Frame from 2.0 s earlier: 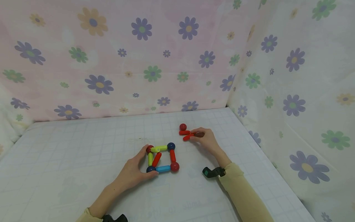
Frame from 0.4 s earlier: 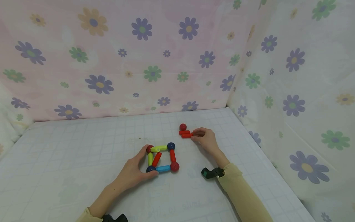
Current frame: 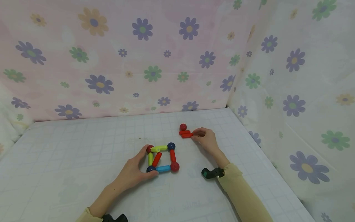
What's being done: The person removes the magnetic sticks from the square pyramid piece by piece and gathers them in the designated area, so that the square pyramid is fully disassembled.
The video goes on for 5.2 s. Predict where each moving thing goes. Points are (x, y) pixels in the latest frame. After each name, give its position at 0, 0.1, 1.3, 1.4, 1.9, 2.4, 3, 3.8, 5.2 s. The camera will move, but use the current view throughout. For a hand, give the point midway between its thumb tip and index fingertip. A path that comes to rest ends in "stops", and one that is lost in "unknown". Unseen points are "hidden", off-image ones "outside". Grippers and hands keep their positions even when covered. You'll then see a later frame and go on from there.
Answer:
yellow-green magnetic stick: (155, 150) (155, 150) (155, 150) (155, 150) (155, 150) (157, 149) (158, 147) (159, 147) (169, 143)
right hand: (196, 135) (196, 135) (167, 138) (163, 141) (160, 150) (160, 149) (163, 147) (164, 147) (175, 143)

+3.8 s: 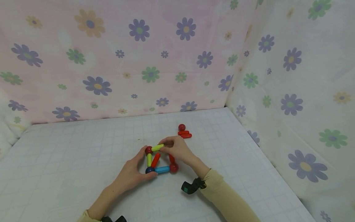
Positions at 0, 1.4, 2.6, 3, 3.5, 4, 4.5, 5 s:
yellow-green magnetic stick: (158, 147) (167, 144) (181, 141) (185, 140) stops
right hand: (162, 148) (174, 144) (188, 140) (192, 138) (194, 138) stops

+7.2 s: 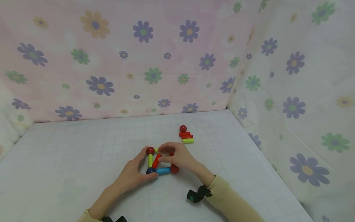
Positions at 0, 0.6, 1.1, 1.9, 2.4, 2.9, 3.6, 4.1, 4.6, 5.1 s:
red magnetic stick: (157, 161) (157, 161) (158, 161) (159, 162) (158, 160) (159, 156) (172, 149) (181, 146) (185, 144) (189, 141)
right hand: (161, 155) (159, 161) (160, 162) (161, 162) (160, 161) (163, 156) (177, 150) (187, 145) (191, 143) (194, 140)

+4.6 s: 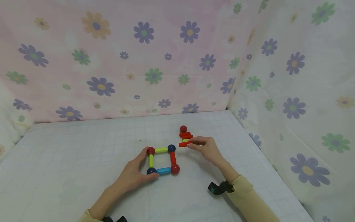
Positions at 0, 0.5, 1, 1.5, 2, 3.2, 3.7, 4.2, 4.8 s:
right hand: (191, 143) (195, 141) (196, 141) (196, 144) (196, 145) (196, 143) (176, 142) (172, 146) (170, 149)

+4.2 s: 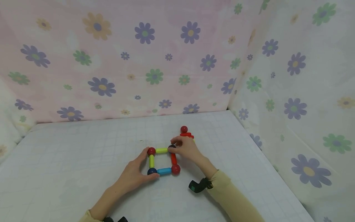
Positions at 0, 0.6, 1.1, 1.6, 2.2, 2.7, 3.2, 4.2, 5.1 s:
dark blue magnetic ball: (172, 148) (172, 148) (172, 148) (171, 148) (172, 147) (172, 144) (172, 136) (166, 130) (167, 131)
right hand: (173, 146) (171, 149) (171, 149) (171, 149) (172, 147) (173, 144) (173, 136) (168, 129) (168, 130)

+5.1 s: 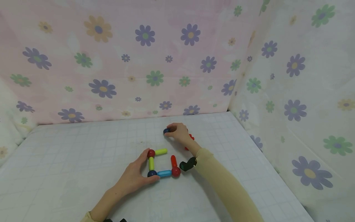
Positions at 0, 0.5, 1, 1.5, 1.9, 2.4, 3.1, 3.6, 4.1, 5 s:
red magnetic stick: (174, 162) (174, 162) (174, 162) (174, 162) (174, 162) (174, 160) (174, 160) (178, 160) (182, 160) (185, 162)
right hand: (169, 131) (169, 131) (174, 133) (177, 153) (177, 157) (175, 159) (174, 160) (176, 160) (180, 163) (182, 165)

